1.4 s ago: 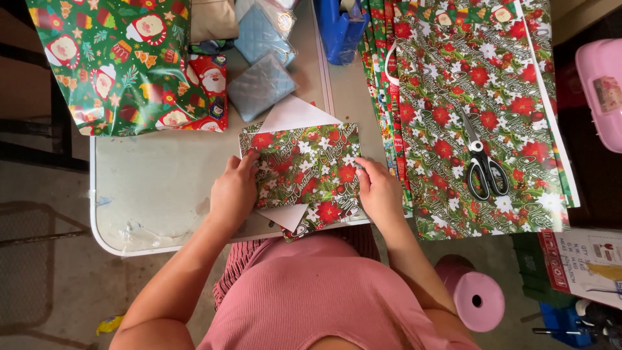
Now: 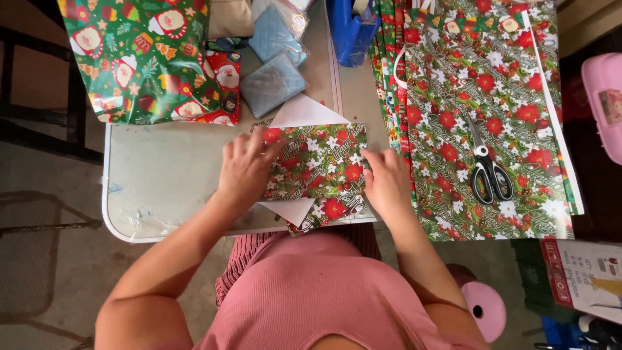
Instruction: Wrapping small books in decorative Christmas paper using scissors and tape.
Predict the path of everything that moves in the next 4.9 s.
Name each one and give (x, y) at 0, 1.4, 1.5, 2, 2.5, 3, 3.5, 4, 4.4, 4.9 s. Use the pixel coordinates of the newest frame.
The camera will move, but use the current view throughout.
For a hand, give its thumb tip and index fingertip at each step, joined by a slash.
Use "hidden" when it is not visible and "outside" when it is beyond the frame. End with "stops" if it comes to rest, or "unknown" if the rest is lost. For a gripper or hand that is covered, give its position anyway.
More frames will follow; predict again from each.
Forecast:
folded floral wrapping paper: (313, 161) (306, 161) (309, 160) (310, 163) (309, 163) (310, 162) (319, 166) (352, 138) (352, 158) (345, 151)
left hand: (260, 162)/(283, 142) (244, 202)/(255, 157) (260, 183)/(268, 143) (303, 166)/(300, 121) (304, 166)/(308, 122) (303, 164)/(312, 121) (316, 145)/(313, 132) (314, 125)/(303, 107) (400, 145)/(428, 63) (361, 105)/(342, 96)
right hand: (369, 170)/(362, 155) (372, 198)/(385, 177) (371, 199)/(382, 178) (364, 184)/(376, 169) (357, 168)/(375, 143) (363, 169)/(371, 148) (361, 187)/(381, 156) (419, 156)/(427, 136) (413, 146)/(408, 129) (481, 177)/(497, 167)

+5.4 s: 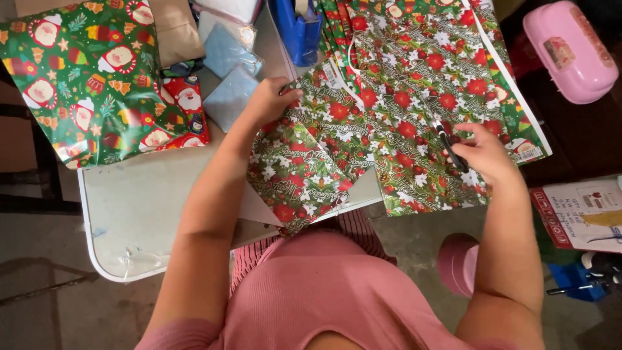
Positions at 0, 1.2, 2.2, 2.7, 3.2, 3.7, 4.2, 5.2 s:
black and white scissors: (443, 136) (361, 210) (365, 211) (363, 211) (362, 211) (355, 210) (352, 209) (344, 198)
left hand: (303, 92)/(291, 100) (293, 86)/(285, 94) (292, 89)/(276, 98) (293, 91)/(274, 99) (293, 91)/(277, 99) (297, 96)/(287, 103) stops
right hand: (456, 149)/(454, 127) (377, 240)/(353, 213) (375, 236)/(369, 208) (371, 236)/(364, 212) (369, 233)/(365, 211) (358, 227)/(345, 209) (355, 227)/(345, 208) (343, 212)/(338, 215)

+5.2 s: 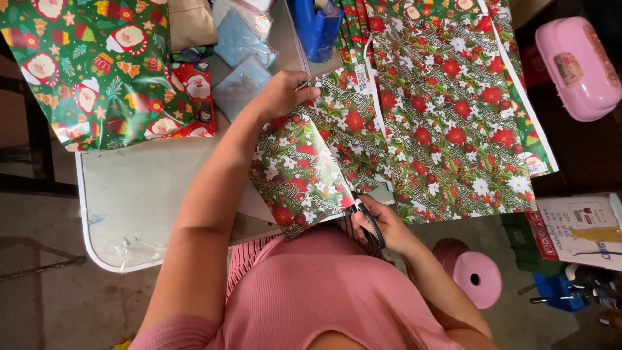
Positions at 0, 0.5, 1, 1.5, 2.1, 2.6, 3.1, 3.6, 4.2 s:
black and white scissors: (356, 198) (354, 193) (353, 189) (346, 184) (344, 177) (339, 170) (335, 167) (333, 165) (328, 154)
folded floral wrapping paper: (319, 148) (322, 150) (323, 152) (321, 151) (314, 154) (306, 159) (300, 163) (296, 166) (294, 170)
left hand: (320, 92)/(309, 97) (322, 94)/(313, 97) (326, 96)/(318, 99) (326, 95)/(316, 99) (311, 103)/(318, 74) (301, 115)/(317, 97) (302, 110)/(315, 95) (304, 114)/(316, 99) (304, 116)/(317, 100)
right hand: (354, 212)/(347, 215) (352, 206)/(344, 205) (352, 198)/(346, 207) (344, 193)/(338, 199) (341, 191)/(332, 180) (335, 179)/(330, 181) (332, 180)/(325, 181) (328, 177)/(323, 178) (319, 161)/(315, 164)

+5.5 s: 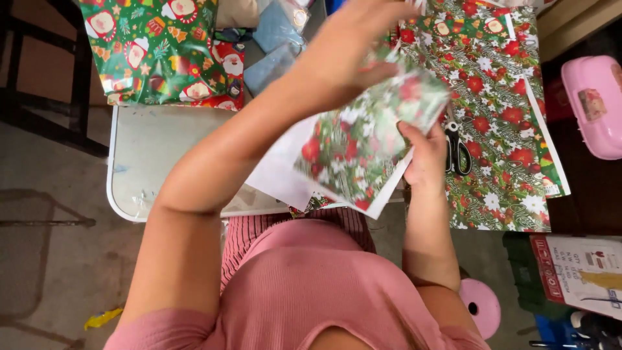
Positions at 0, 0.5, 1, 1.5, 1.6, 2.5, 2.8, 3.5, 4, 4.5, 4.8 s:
folded floral wrapping paper: (367, 144) (336, 171) (325, 165) (324, 157) (325, 157) (313, 136) (327, 145) (339, 155) (447, 104) stops
white-backed wrapping paper piece: (282, 167) (283, 152) (284, 141) (287, 136) (289, 133) (269, 117) (308, 116) (303, 136) (303, 146) (314, 141) (335, 132)
small floral wrapping paper piece: (316, 202) hidden hidden hidden hidden (373, 155) hidden hidden hidden hidden hidden
left hand: (392, 74)/(416, 13) (293, 150)/(273, 115) (284, 146)/(267, 129) (301, 130)/(294, 115) (302, 128)/(299, 115) (282, 97)/(278, 106) (310, 123)/(296, 121) (308, 126)/(306, 120) (282, 118)/(288, 113) (299, 114)/(308, 110) (305, 119)/(302, 86)
right hand: (401, 126)/(414, 106) (365, 148)/(375, 142) (354, 149)/(361, 145) (344, 147)/(363, 124) (348, 145)/(365, 124) (364, 144)/(366, 143) (359, 147)/(376, 127) (357, 151)/(362, 155) (472, 106)/(487, 109) (382, 130)/(399, 100) (372, 144)/(392, 125)

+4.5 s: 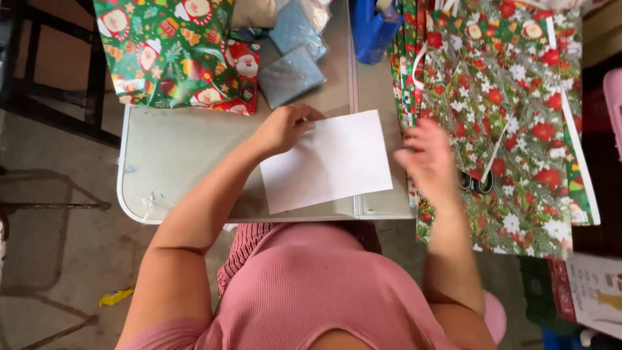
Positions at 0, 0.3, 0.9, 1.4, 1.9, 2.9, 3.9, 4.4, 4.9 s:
white-backed wrapping paper piece: (326, 161) (346, 153) (340, 154) (334, 147) (337, 155) (339, 140) (333, 160) (334, 161) (341, 142)
light blue plastic-wrapped booklet: (291, 78) (291, 78) (291, 78) (291, 78) (305, 71) (338, 150) hidden hidden (334, 155)
left hand: (312, 125)/(322, 121) (318, 131)/(317, 97) (320, 137)/(311, 92) (309, 195)/(312, 185) (301, 105)/(286, 57) (328, 162)/(332, 147) (324, 164)/(315, 100) (319, 161)/(318, 149) (317, 159)/(314, 125)
right hand: (398, 152)/(420, 119) (387, 162)/(410, 141) (357, 213)/(355, 184) (363, 184)/(370, 175) (373, 187)/(363, 187) (363, 173)/(372, 182) (365, 165)/(362, 164) (371, 167)/(357, 168) (348, 191)/(367, 161)

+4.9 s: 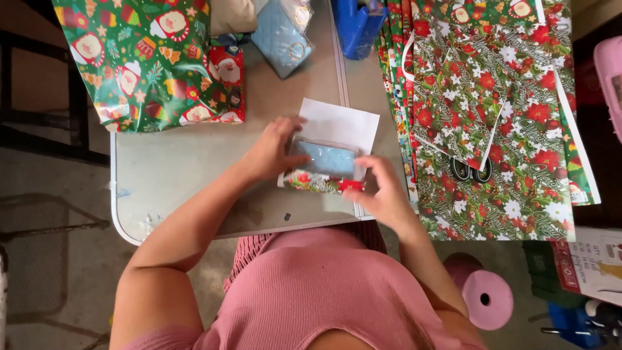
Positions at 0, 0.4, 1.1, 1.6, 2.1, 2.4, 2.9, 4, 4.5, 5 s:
white-backed wrapping paper piece: (331, 144) (325, 164) (327, 155) stops
light blue plastic-wrapped booklet: (326, 158) (301, 140) (280, 109) stops
left hand: (309, 163)/(302, 129) (286, 133)/(282, 122) (301, 181)/(296, 157) (303, 180)/(304, 176) (303, 177)/(305, 174) (304, 177)/(305, 174) (304, 176)/(306, 174) (306, 177)/(307, 174) (330, 175)/(326, 172) (310, 200)/(317, 172)
right hand: (343, 194)/(359, 161) (356, 199)/(349, 198) (354, 185)/(379, 150) (350, 189)/(348, 179) (350, 189)/(351, 179) (351, 188)/(352, 178) (351, 188)/(352, 178) (352, 188)/(354, 187) (334, 177)/(337, 169) (344, 201)/(353, 175)

